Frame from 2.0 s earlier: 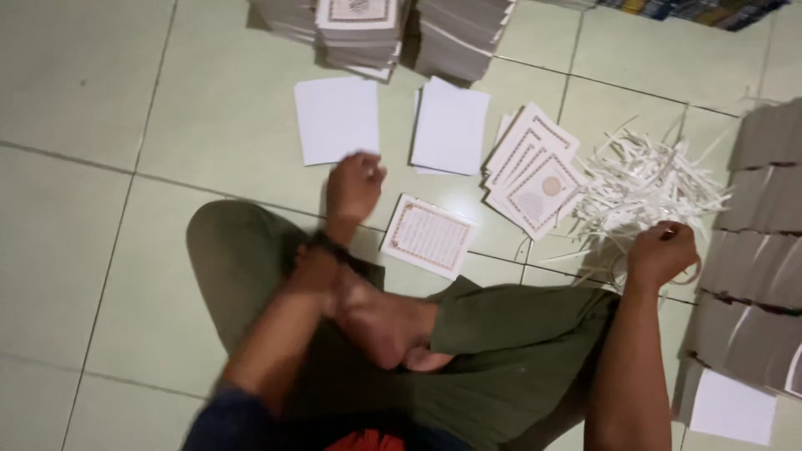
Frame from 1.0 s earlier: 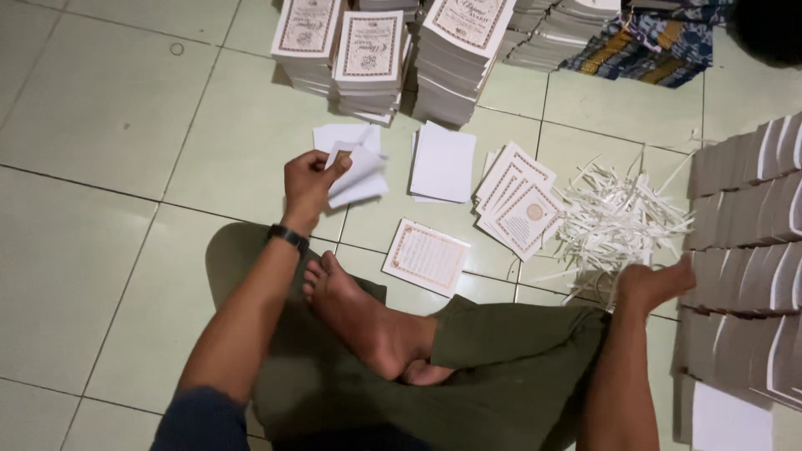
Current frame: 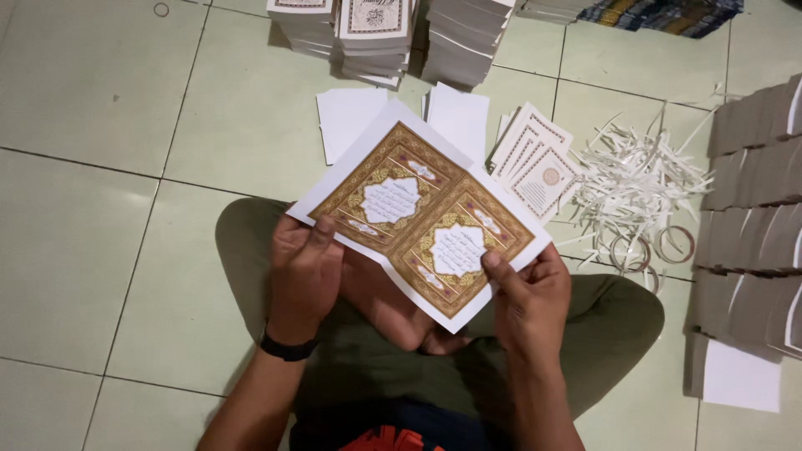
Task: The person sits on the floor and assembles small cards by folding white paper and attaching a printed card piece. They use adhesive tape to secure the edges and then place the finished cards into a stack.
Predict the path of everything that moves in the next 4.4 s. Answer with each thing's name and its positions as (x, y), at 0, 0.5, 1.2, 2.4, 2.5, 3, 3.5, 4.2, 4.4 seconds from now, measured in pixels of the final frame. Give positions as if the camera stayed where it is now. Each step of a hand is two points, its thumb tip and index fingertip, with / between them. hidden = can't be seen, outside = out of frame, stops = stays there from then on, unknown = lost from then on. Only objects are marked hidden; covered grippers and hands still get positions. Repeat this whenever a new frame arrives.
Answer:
folded white sheet with gold ornamental print inside: (421, 219) (431, 223) (427, 292) (443, 231) (445, 232) (446, 230) stops
left hand: (333, 209)/(329, 187) (334, 224)/(337, 211) (405, 268)/(417, 258) (411, 210)/(409, 214) (414, 214)/(407, 211) (413, 211)/(406, 201) (407, 208)/(405, 201) stops
right hand: (481, 254)/(510, 228) (493, 246)/(526, 230) (463, 288)/(490, 247) (477, 230)/(483, 222) stops

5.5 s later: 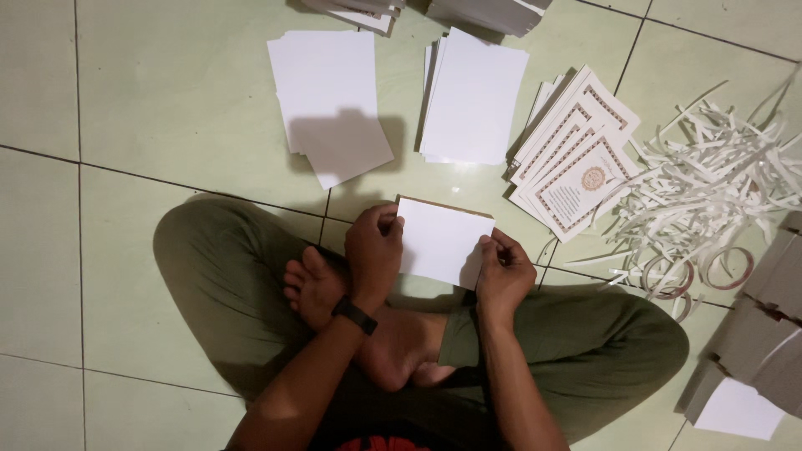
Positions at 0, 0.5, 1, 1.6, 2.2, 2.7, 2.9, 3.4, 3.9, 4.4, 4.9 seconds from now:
small thick booklet with ornate border: (445, 237) (445, 238) (443, 239) (439, 237) (445, 240) (454, 300) (420, 340) outside outside outside outside
left hand: (397, 215)/(393, 207) (398, 218)/(395, 209) (397, 219)/(389, 202) (430, 202)/(397, 195) (401, 189)/(401, 199) (434, 327)/(430, 269) (411, 345)/(401, 295) outside/(422, 400) outside/(414, 441) outside outside/(413, 448)
right hand: (485, 238)/(494, 231) (487, 239)/(494, 232) (490, 239)/(495, 231) (442, 203)/(495, 215) (503, 218)/(491, 228) (426, 325)/(453, 325) (418, 377)/(452, 347) outside outside outside outside

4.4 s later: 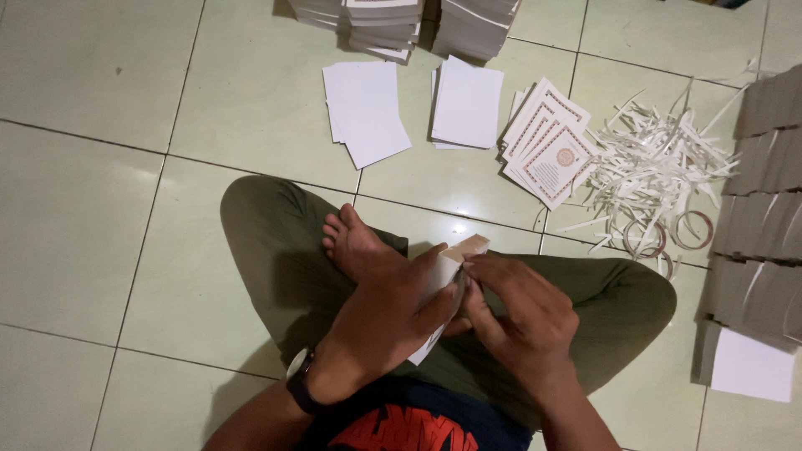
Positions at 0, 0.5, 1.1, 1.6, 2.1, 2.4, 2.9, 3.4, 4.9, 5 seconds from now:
small thick booklet with ornate border: (449, 291) (457, 267) (462, 261) (465, 259) (469, 247) (452, 211) (445, 212) (451, 207) stops
printed card with border and round seal: (558, 164) (558, 164) (558, 164) (558, 164) (558, 164) (558, 164) (559, 161) (557, 152) (448, 222) (449, 223)
white tape backing strip: hidden hidden hidden (481, 254) (604, 223) hidden hidden hidden hidden hidden
left hand: (457, 284)/(478, 238) (441, 291)/(449, 273) (454, 303)/(456, 258) (466, 315)/(464, 274) (435, 219)/(437, 203) (429, 186)/(435, 184) (421, 205)/(410, 182) (416, 188)/(410, 168) (416, 201)/(409, 202) (416, 203)/(411, 205)
right hand: (468, 278)/(468, 273) (472, 279)/(471, 273) (472, 283)/(476, 277) (489, 273)/(478, 268) (655, 225)/(652, 220) (695, 244)/(692, 264) (566, 171)/(589, 134) (595, 144)/(597, 140) (483, 218)/(489, 221) (485, 217)/(492, 220)

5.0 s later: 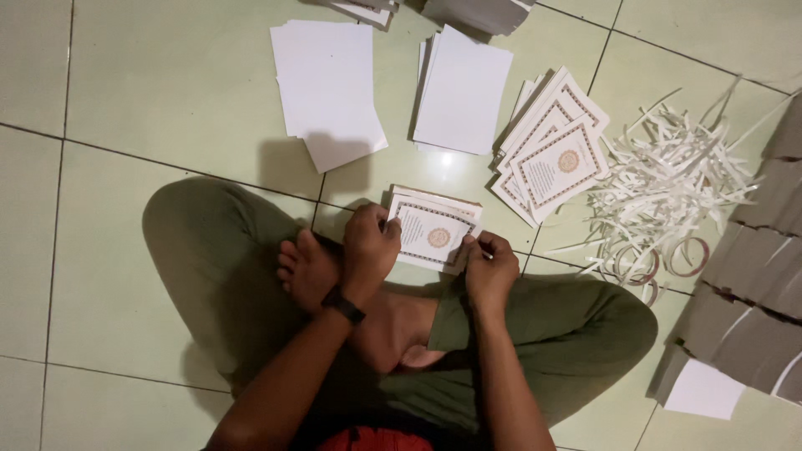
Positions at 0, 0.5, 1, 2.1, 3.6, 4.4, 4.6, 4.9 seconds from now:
left hand: (393, 219)/(387, 220) (392, 215)/(390, 213) (390, 211)/(386, 208) (390, 203)/(386, 206) (390, 202)/(386, 205) (391, 205)/(392, 210) (393, 205)/(391, 210) (384, 199)/(380, 194)
right hand: (472, 236)/(480, 238) (480, 238)/(483, 234) (478, 238)/(481, 236) (477, 228)/(483, 224) stops

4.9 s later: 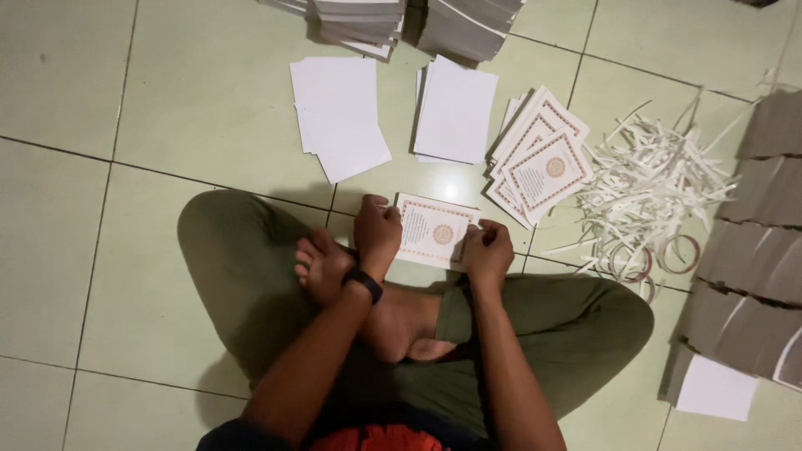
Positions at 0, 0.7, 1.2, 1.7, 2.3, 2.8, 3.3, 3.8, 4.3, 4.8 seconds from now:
thin roll of double-sided tape: (629, 258) (629, 258) (629, 258) (618, 274) (682, 252) (596, 279) (531, 309) (490, 297) (491, 233) (488, 232)
left hand: (389, 208)/(385, 205) (421, 200)/(401, 199) (395, 195)/(394, 201) (408, 225)/(396, 200) (407, 211)/(394, 187) (535, 306)/(550, 285) (500, 337)/(505, 329) (441, 279)/(440, 282) (401, 201)/(403, 208) (401, 192)/(401, 198)
right hand: (475, 230)/(479, 226) (444, 205)/(480, 218) (493, 225)/(485, 231) (616, 281)/(628, 280) (697, 282)/(709, 283) (601, 311)/(617, 313) (503, 336)/(509, 329) (478, 299)/(480, 293) (488, 226)/(492, 223) (488, 220)/(492, 216)

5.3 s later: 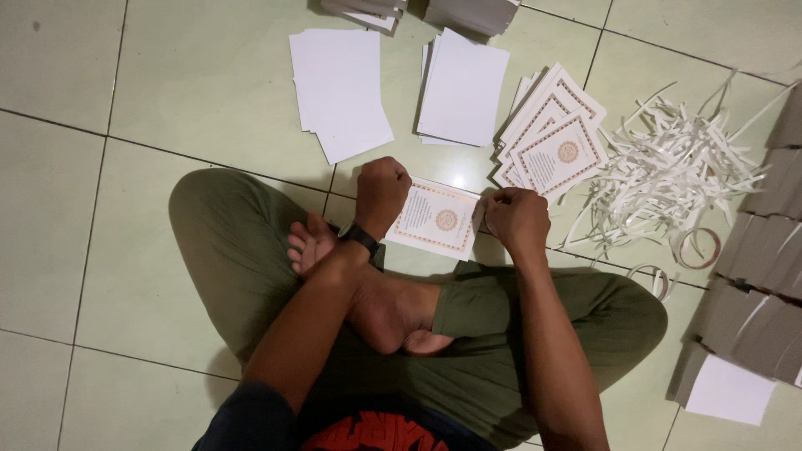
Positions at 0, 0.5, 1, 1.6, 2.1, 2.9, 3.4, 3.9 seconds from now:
thin roll of double-sided tape: (493, 215) (491, 215) (490, 214) (492, 214) (501, 226) (496, 223) (502, 230) (473, 277)
left hand: (402, 172)/(400, 179) (399, 174)/(399, 180) (403, 173)/(400, 181) (397, 174)/(394, 175) (366, 240)/(345, 224) (466, 221)/(484, 196) (472, 222)/(475, 198) (464, 262)/(478, 256)
right hand: (490, 203)/(493, 202) (488, 202)/(492, 204) (485, 201)/(491, 201) (494, 205)/(496, 204) (493, 201)/(493, 203) (492, 205)/(496, 197) (509, 207)/(510, 204) (502, 264)/(492, 258)

